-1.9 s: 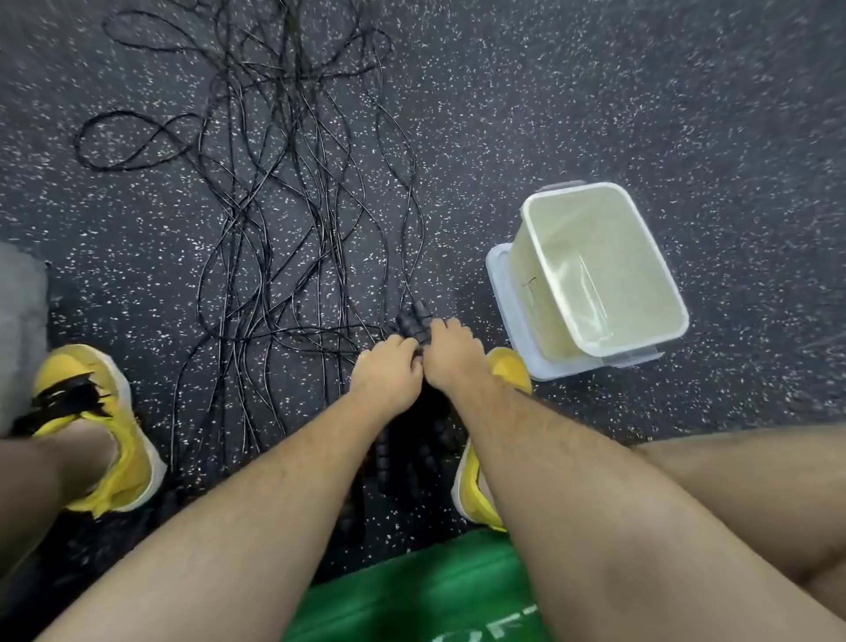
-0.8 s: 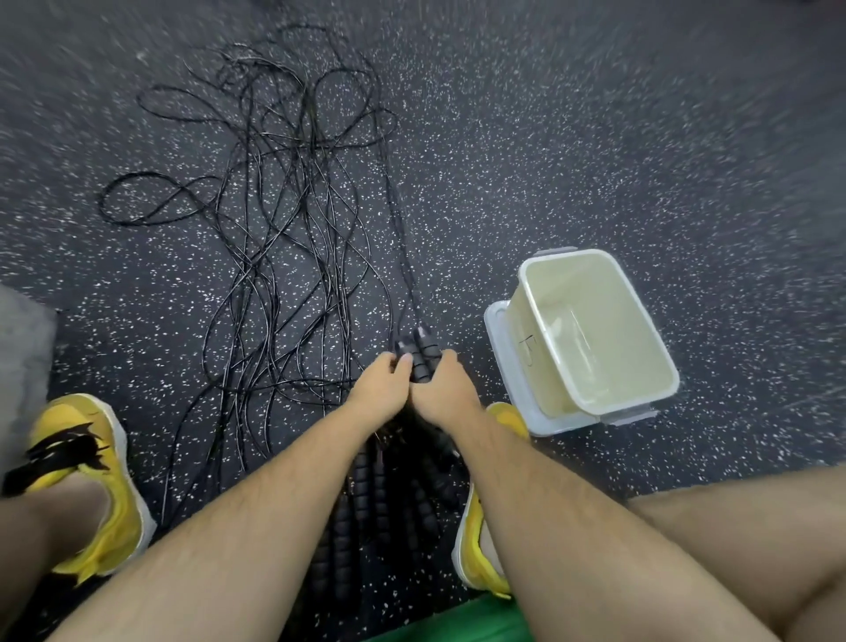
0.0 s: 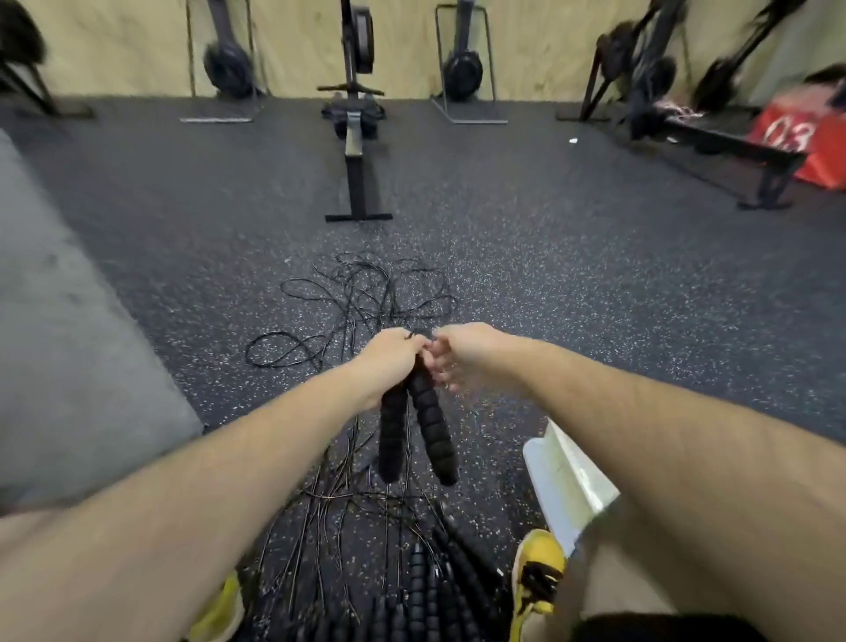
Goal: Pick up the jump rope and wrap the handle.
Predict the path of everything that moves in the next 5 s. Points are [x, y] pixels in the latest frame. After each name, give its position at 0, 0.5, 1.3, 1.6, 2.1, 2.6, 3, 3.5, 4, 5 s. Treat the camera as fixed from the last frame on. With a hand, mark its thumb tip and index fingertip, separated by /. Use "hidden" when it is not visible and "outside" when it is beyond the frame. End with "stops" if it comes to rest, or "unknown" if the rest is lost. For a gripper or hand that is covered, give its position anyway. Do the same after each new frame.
black jump rope with foam handles: [414, 424] [389, 389] [338, 404] [370, 421] [381, 388] [378, 403] [363, 352] [368, 363] [366, 366] [359, 308]
left hand: [424, 344]/[433, 358] [373, 297]/[401, 296] [378, 268]/[387, 277] [360, 245]/[382, 261] [366, 230]/[388, 241] [383, 289]/[386, 292] [363, 263]/[371, 278] [351, 261]/[365, 265] [355, 251]/[365, 263] [342, 241]/[344, 265]
right hand: [435, 342]/[436, 360] [372, 259]/[363, 269] [364, 219]/[354, 244] [377, 226]/[366, 214] [382, 297]/[371, 284] [375, 239]/[374, 250] [386, 299]/[370, 285] [365, 287]/[365, 288] [352, 281]/[375, 292] [329, 324]/[369, 256]

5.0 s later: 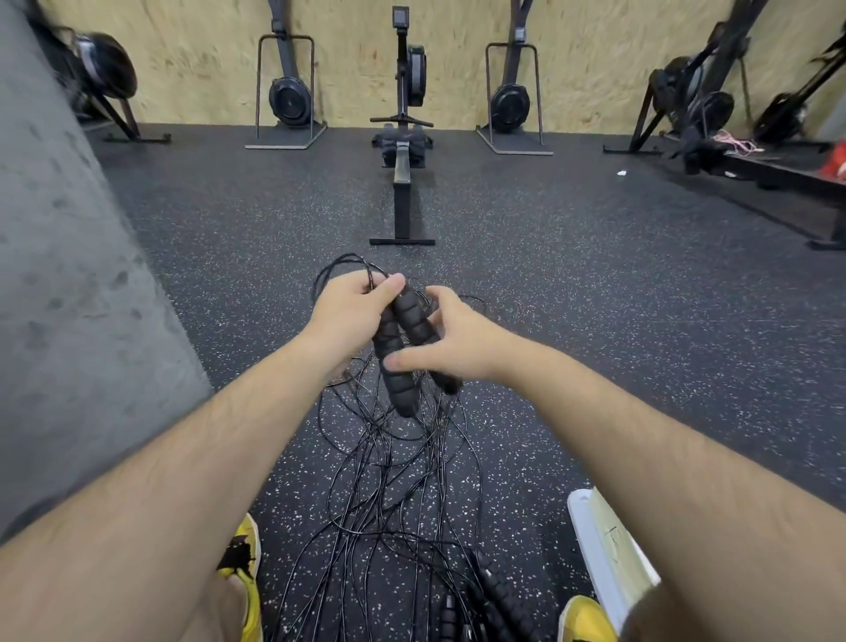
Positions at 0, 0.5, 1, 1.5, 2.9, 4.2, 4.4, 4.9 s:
black jump rope with foam handles: [412, 344] [423, 313] [412, 304] [416, 295] [376, 299] [377, 293] [380, 303] [390, 316]
left hand: [400, 274]/[400, 298] [401, 290]/[361, 295] [396, 329]/[382, 290] [425, 325]/[402, 260] [377, 332]/[363, 268] [380, 329]/[364, 263] [382, 338]/[368, 280] [390, 345]/[380, 291]
right hand: [384, 361]/[425, 289] [440, 341]/[436, 297] [432, 326]/[441, 286] [411, 329]/[473, 243] [402, 315]/[431, 304] [408, 291]/[425, 293] [409, 287]/[422, 285] [410, 351]/[420, 299]

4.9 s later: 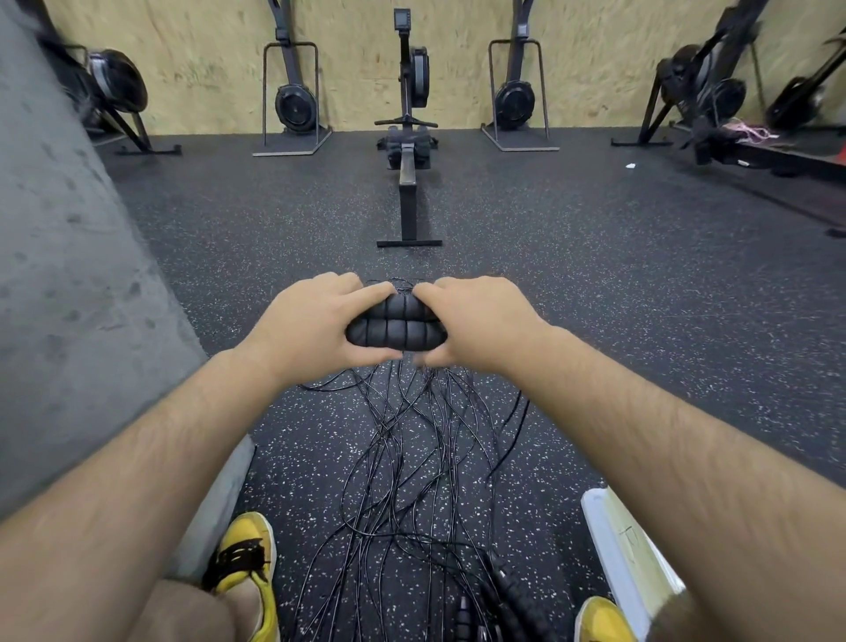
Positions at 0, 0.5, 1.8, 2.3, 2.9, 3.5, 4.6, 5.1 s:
black jump rope with foam handles: [395, 320] [407, 308] [406, 278] [392, 289] [422, 326] [415, 287] [433, 362] [441, 330]
left hand: [395, 350]/[384, 296] [423, 335]/[390, 259] [424, 303]/[389, 263] [403, 315]/[363, 266] [435, 351]/[400, 306] [427, 316]/[382, 270] [443, 391]/[423, 333] [448, 364]/[436, 282]
right hand: [416, 355]/[425, 303] [424, 322]/[433, 296] [426, 295]/[419, 313] [420, 325]/[444, 354] [451, 299]/[463, 296] [428, 326]/[425, 355] [445, 324]/[459, 314] [454, 315]/[444, 310]

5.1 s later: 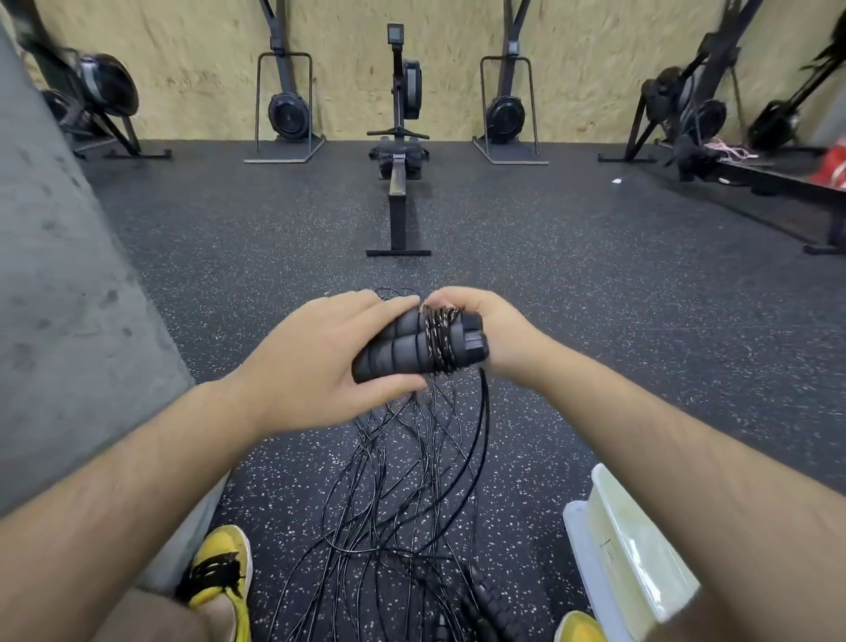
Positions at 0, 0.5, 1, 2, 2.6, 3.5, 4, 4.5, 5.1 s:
black jump rope with foam handles: [415, 343] [374, 305] [387, 342] [382, 297] [385, 349] [378, 314] [403, 357] [436, 352] [382, 329]
left hand: [419, 377]/[411, 295] [373, 332]/[356, 270] [386, 368]/[387, 305] [377, 330]/[364, 266] [385, 373]/[395, 312] [369, 343]/[357, 281] [400, 384]/[400, 325] [434, 401]/[428, 305] [366, 362]/[361, 305]
right hand: [430, 328]/[418, 324] [383, 352]/[389, 377] [396, 316]/[409, 314] [387, 351]/[378, 375] [392, 323]/[409, 319] [372, 377]/[393, 399] [402, 315]/[416, 315] [441, 360]/[426, 368] [355, 384]/[388, 417]

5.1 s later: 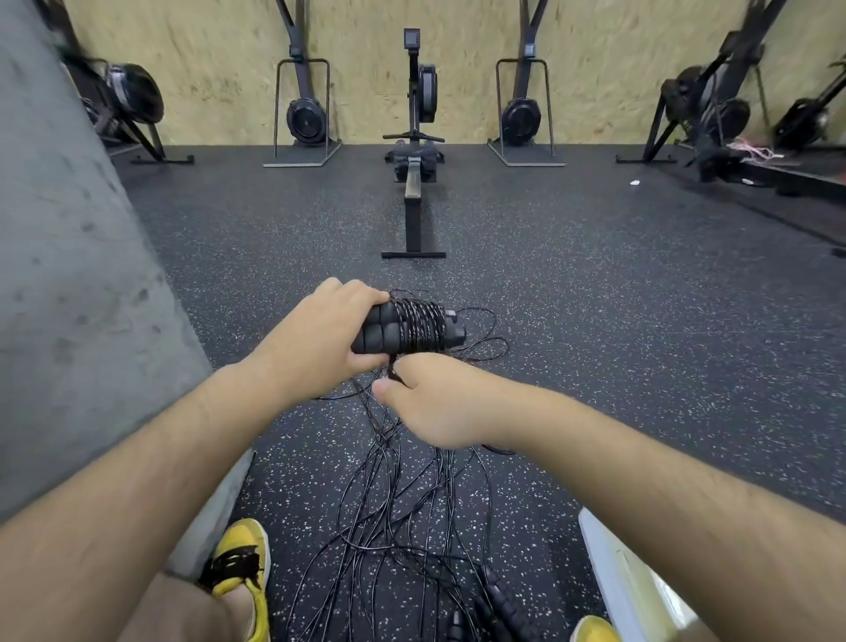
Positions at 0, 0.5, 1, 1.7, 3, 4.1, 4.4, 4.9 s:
black jump rope with foam handles: [402, 327] [434, 373] [433, 303] [361, 258] [369, 268] [344, 266] [371, 278] [373, 289]
left hand: [386, 360]/[381, 304] [428, 407]/[419, 351] [439, 353]/[388, 299] [373, 271]/[388, 219] [366, 269]/[376, 221] [367, 268]/[356, 224] [389, 310]/[400, 254] [403, 317]/[402, 251]
right hand: [376, 381]/[408, 412] [412, 324]/[441, 316] [440, 373]/[445, 361] [385, 309]/[380, 283] [405, 303]/[404, 307] [389, 292]/[358, 256] [370, 297]/[347, 292] [403, 285]/[392, 273]

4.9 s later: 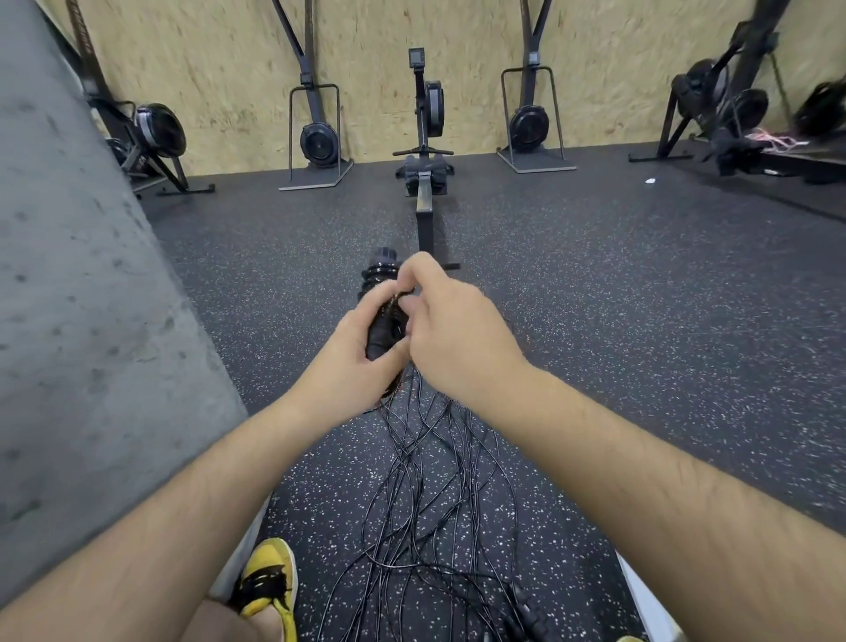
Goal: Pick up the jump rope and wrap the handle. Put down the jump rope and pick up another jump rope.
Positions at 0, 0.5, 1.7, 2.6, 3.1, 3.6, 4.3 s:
black jump rope with foam handles: [382, 311] [342, 341] [304, 498] [323, 504] [323, 504] hidden hidden
black jump rope with foam handles: [525, 618] [525, 618] hidden [515, 628] [525, 610] [525, 474] [445, 448]
left hand: [414, 336]/[409, 271] [352, 379]/[344, 308] [301, 526]/[303, 502] [499, 583]/[501, 570] [522, 536]/[531, 550] [525, 379]/[531, 394] [466, 347]/[480, 361]
right hand: [412, 305]/[400, 294] [345, 363]/[375, 337] [325, 516]/[327, 499] [505, 588]/[517, 581] [541, 534]/[543, 549] [517, 379]/[520, 390] [489, 360]/[484, 368]

